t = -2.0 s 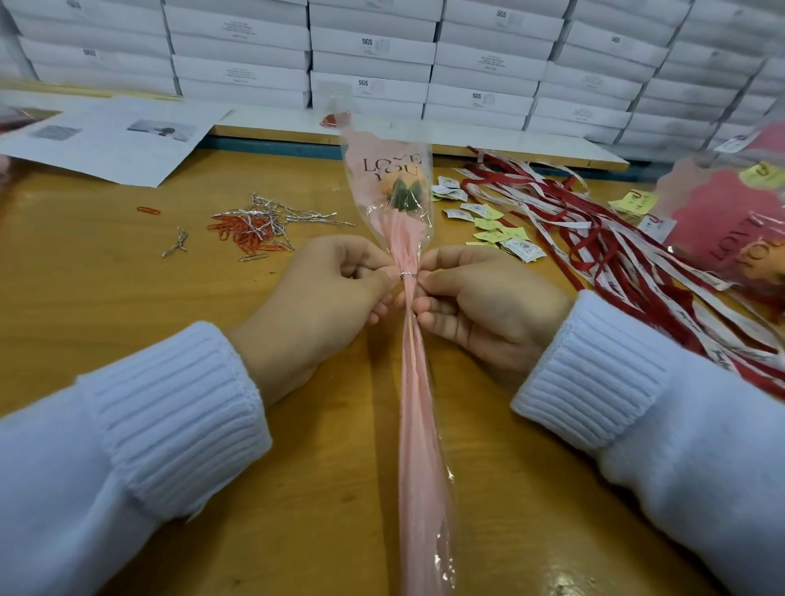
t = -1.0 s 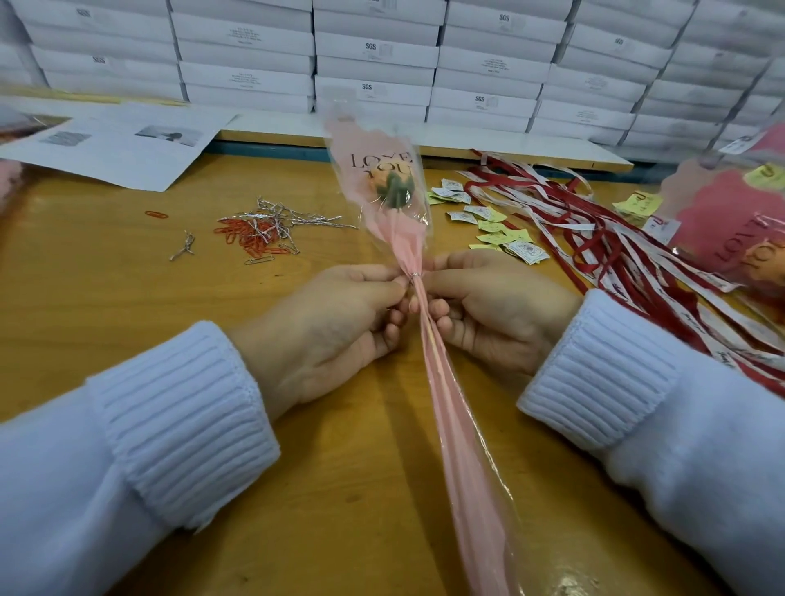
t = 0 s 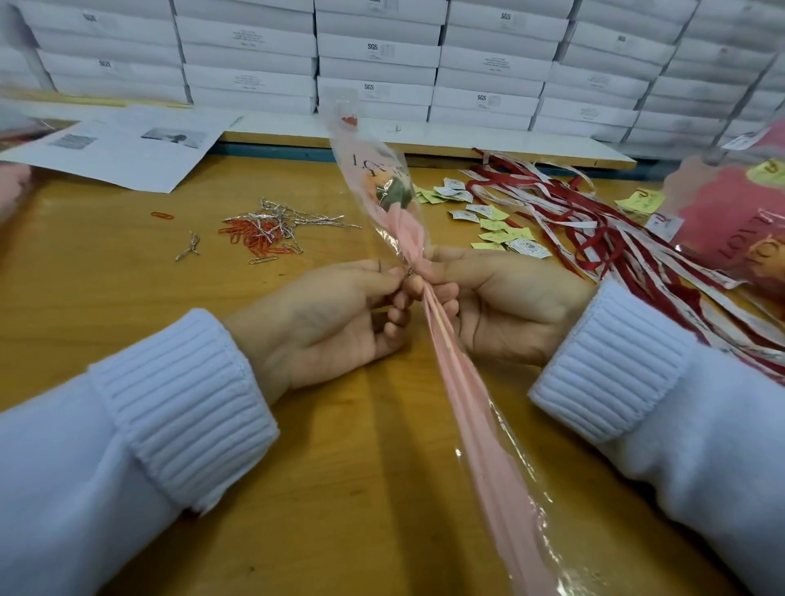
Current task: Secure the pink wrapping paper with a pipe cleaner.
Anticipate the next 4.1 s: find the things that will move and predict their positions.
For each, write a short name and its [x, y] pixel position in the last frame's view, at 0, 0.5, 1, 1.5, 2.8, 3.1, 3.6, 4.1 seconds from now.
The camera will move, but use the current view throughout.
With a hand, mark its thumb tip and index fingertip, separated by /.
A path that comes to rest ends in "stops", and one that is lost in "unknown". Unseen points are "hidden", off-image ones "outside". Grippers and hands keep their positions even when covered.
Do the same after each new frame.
rose wrapped in pink paper and cellophane: [435, 313] [444, 302] [442, 299] [426, 311] [424, 303] [430, 291] [419, 284] [420, 289]
silver pipe cleaner tie: [411, 270] [422, 261] [419, 257] [409, 270] [414, 258] [414, 245] [405, 239] [415, 242]
left hand: [410, 276]/[416, 287] [410, 271]/[426, 271] [414, 268]/[423, 271] [411, 279]/[416, 276] [390, 274]/[403, 274] [399, 250]/[408, 256] [392, 236]/[397, 243] [402, 252]/[418, 250]
right hand: [411, 264]/[404, 267] [417, 253]/[412, 259] [415, 251]/[402, 250] [405, 264]/[400, 259] [409, 253]/[399, 243] [408, 243]/[397, 236] [401, 236]/[385, 228] [410, 230]/[387, 238]

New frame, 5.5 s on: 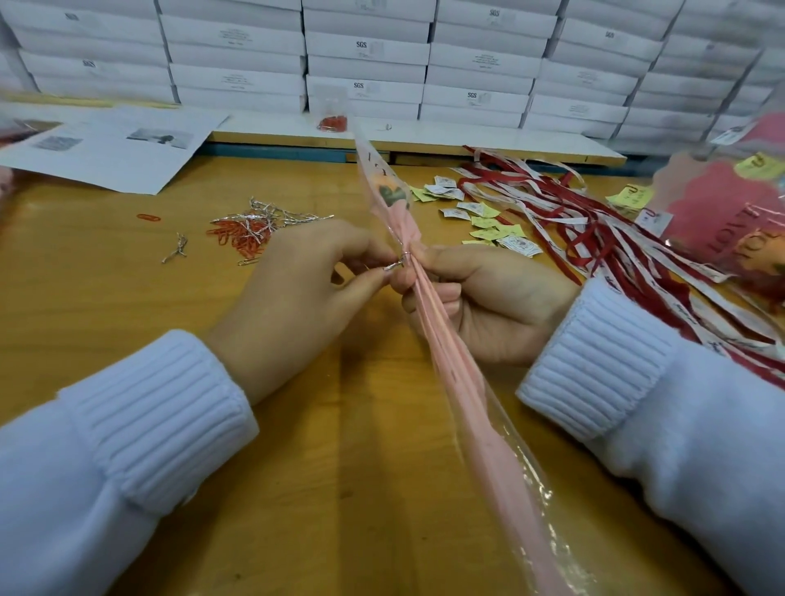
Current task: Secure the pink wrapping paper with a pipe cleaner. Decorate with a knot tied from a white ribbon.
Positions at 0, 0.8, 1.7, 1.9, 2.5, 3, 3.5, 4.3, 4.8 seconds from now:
rose wrapped in pink paper and cellophane: [426, 299] [412, 306] [406, 311] [406, 311] [399, 313] [408, 315] [402, 321] [403, 322] [415, 316]
silver pipe cleaner tie: [400, 261] [389, 267] [395, 267] [396, 267] [393, 270] [393, 274] [394, 278] [397, 280] [409, 272]
white printed ribbon: hidden hidden hidden hidden hidden hidden hidden [551, 234] [483, 234]
left hand: [387, 268]/[399, 255] [385, 263]/[385, 271] [394, 274]/[418, 292] [416, 267]/[440, 303] [416, 284]/[435, 314] [414, 284]/[432, 285] [407, 294]/[422, 297] [409, 294]/[424, 298] [424, 293]/[438, 298]
right hand: [400, 252]/[390, 266] [392, 262]/[384, 258] [396, 262]/[408, 262] [390, 263]/[404, 265] [386, 259]/[375, 279] [396, 271]/[392, 284] [539, 226]/[539, 217] [545, 248]/[550, 245] [490, 231]/[477, 229]

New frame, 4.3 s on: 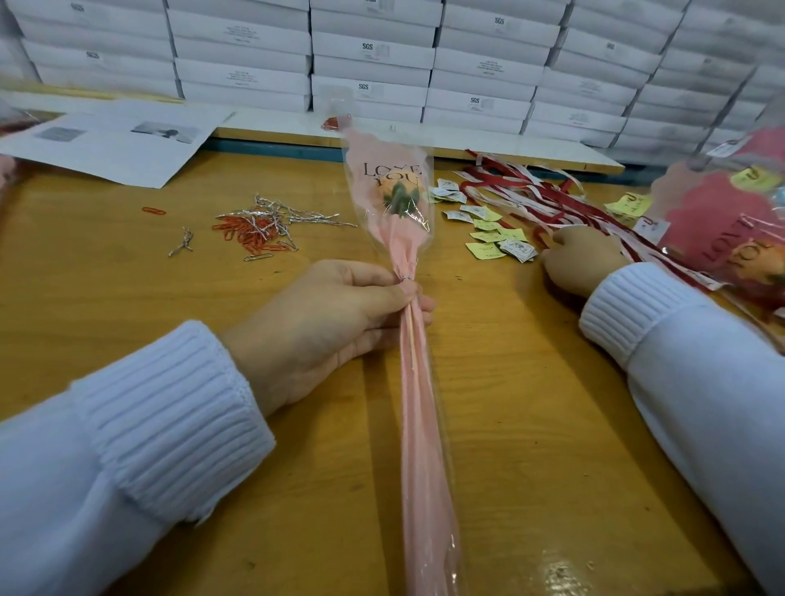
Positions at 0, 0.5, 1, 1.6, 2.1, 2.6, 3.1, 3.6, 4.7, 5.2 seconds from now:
rose wrapped in pink paper and cellophane: [411, 321] [424, 314] [431, 317] [472, 326] [462, 330] [456, 343] [400, 322] [402, 330] [443, 343] [407, 340]
silver pipe cleaner tie: [406, 279] [420, 271] [422, 274] [460, 290] [454, 297] [457, 312] [420, 293] [422, 301] [446, 316] [414, 311]
white printed ribbon: [552, 238] [489, 237] [445, 284] [402, 273] [371, 310] [399, 304] [406, 290] [404, 300] [427, 294] [403, 301]
left hand: [418, 293]/[432, 297] [435, 292]/[446, 297] [437, 290]/[445, 286] [346, 230]/[372, 231] [306, 222]/[295, 272] [340, 245]/[344, 274] [367, 255]/[392, 241] [361, 275]/[395, 267] [381, 282]/[397, 279] [388, 275]/[390, 306]
right hand: [547, 252]/[551, 250] [495, 233]/[483, 232] [429, 282]/[419, 264] [444, 284]/[458, 291] [443, 282]/[449, 307] [468, 285]/[452, 287] [476, 254]/[437, 216] [475, 198]/[464, 202] [440, 263]/[471, 284] [447, 277]/[451, 283]

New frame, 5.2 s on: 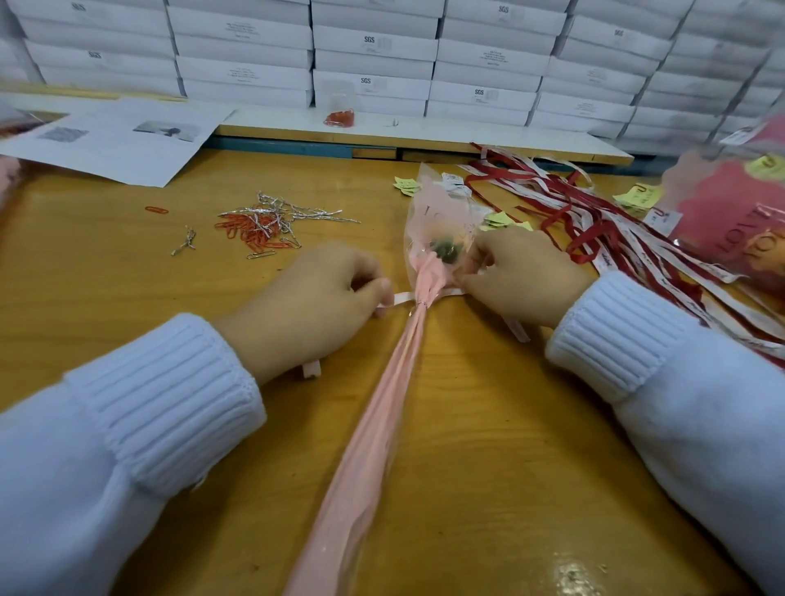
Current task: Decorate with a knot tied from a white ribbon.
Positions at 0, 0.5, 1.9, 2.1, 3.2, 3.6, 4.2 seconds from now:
rose wrapped in pink paper and cellophane: [412, 337] [434, 331] [427, 317] [427, 318] [410, 334] [391, 329] [397, 335]
silver pipe cleaner tie: [418, 307] [414, 307] [404, 288] [404, 289] hidden hidden hidden
white printed ribbon: [407, 297] [440, 278] [413, 276] [412, 279] [402, 306] [390, 273] [385, 277]
left hand: [392, 272]/[395, 303] [413, 304]/[414, 312] [379, 266]/[401, 255] [387, 262]/[398, 271] [410, 273]/[411, 288] [409, 251]/[399, 281] [410, 289]/[404, 292]
right hand: [452, 272]/[456, 278] [411, 281]/[414, 267] [444, 290]/[413, 264] [428, 270]/[413, 259] [403, 273]/[394, 247] [451, 232]/[429, 233] [523, 186]/[500, 171]

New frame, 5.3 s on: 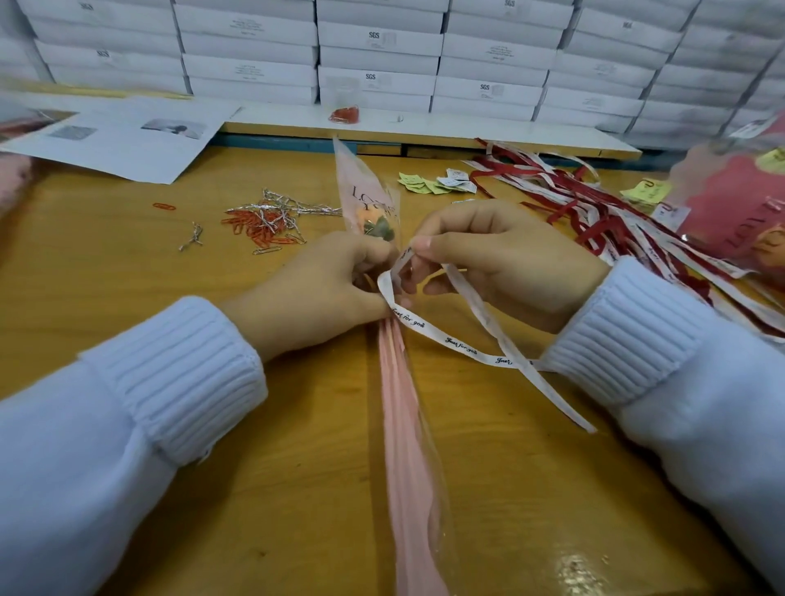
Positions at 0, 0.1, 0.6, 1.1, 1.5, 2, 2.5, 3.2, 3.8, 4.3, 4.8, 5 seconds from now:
rose wrapped in pink paper and cellophane: [390, 335] [388, 335] [387, 332] [393, 323] [403, 318] [407, 324] [413, 329] [393, 331] [392, 325] [397, 318] [385, 320] [387, 321]
white printed ribbon: [390, 279] [388, 277] [388, 274] [385, 254] [388, 255] [393, 273] [393, 276] [391, 281] [395, 273] [398, 264] [391, 266] [391, 266]
left hand: [415, 307]/[418, 295] [409, 306]/[420, 294] [413, 287]/[416, 289] [403, 256]/[409, 279] [404, 260]/[388, 236] [407, 283]/[410, 268] [412, 286]/[418, 271] [401, 271]/[395, 271] [388, 269]/[400, 264] [389, 254]/[393, 262] [379, 257]/[381, 264] [374, 254]/[379, 259]
right hand: [407, 248]/[406, 274] [414, 241]/[414, 263] [433, 238]/[444, 260] [473, 315]/[455, 299] [412, 252]/[415, 244] [405, 300]/[391, 252] [402, 304]/[393, 285] [386, 301]/[387, 296] [398, 290]/[398, 274] [402, 277]/[408, 289] [434, 270]/[428, 276] [478, 285]/[501, 310]

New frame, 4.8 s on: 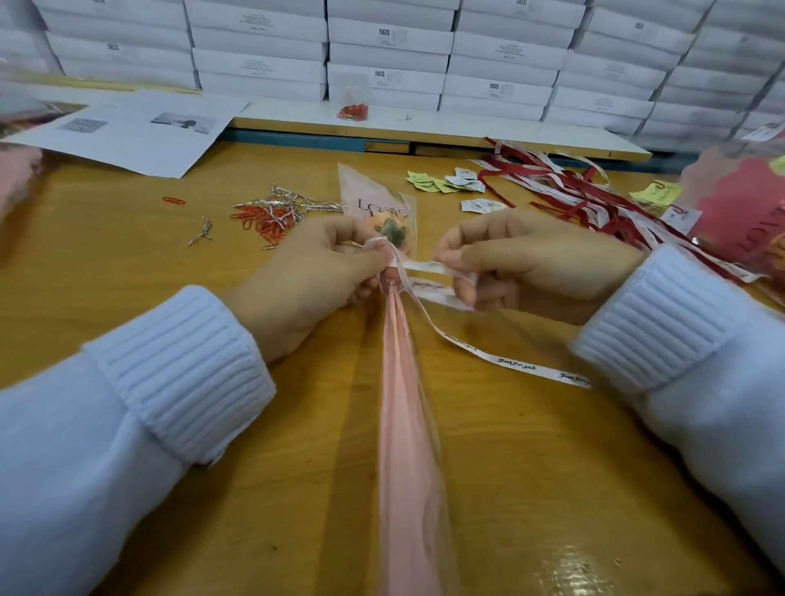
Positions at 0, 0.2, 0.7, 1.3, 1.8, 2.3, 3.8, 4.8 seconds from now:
rose wrapped in pink paper and cellophane: [395, 318] [396, 319] [422, 322] [407, 331] [433, 328] [439, 330] [420, 325] [395, 334]
white printed ribbon: [402, 264] [402, 263] [413, 274] [413, 280] [424, 291] [427, 296] [413, 291] [398, 298]
left hand: [389, 255]/[392, 261] [385, 251]/[389, 257] [405, 264]/[412, 265] [401, 258]/[412, 269] [385, 263]/[381, 296] [370, 257]/[380, 275] [397, 268]/[367, 300] [399, 262]/[425, 262]
right hand: [446, 268]/[439, 275] [491, 284]/[512, 310] [429, 253]/[420, 262] [426, 295]/[414, 284] [436, 287]/[438, 297] [443, 289]/[452, 306] [435, 288]/[440, 303] [437, 315]/[430, 309]

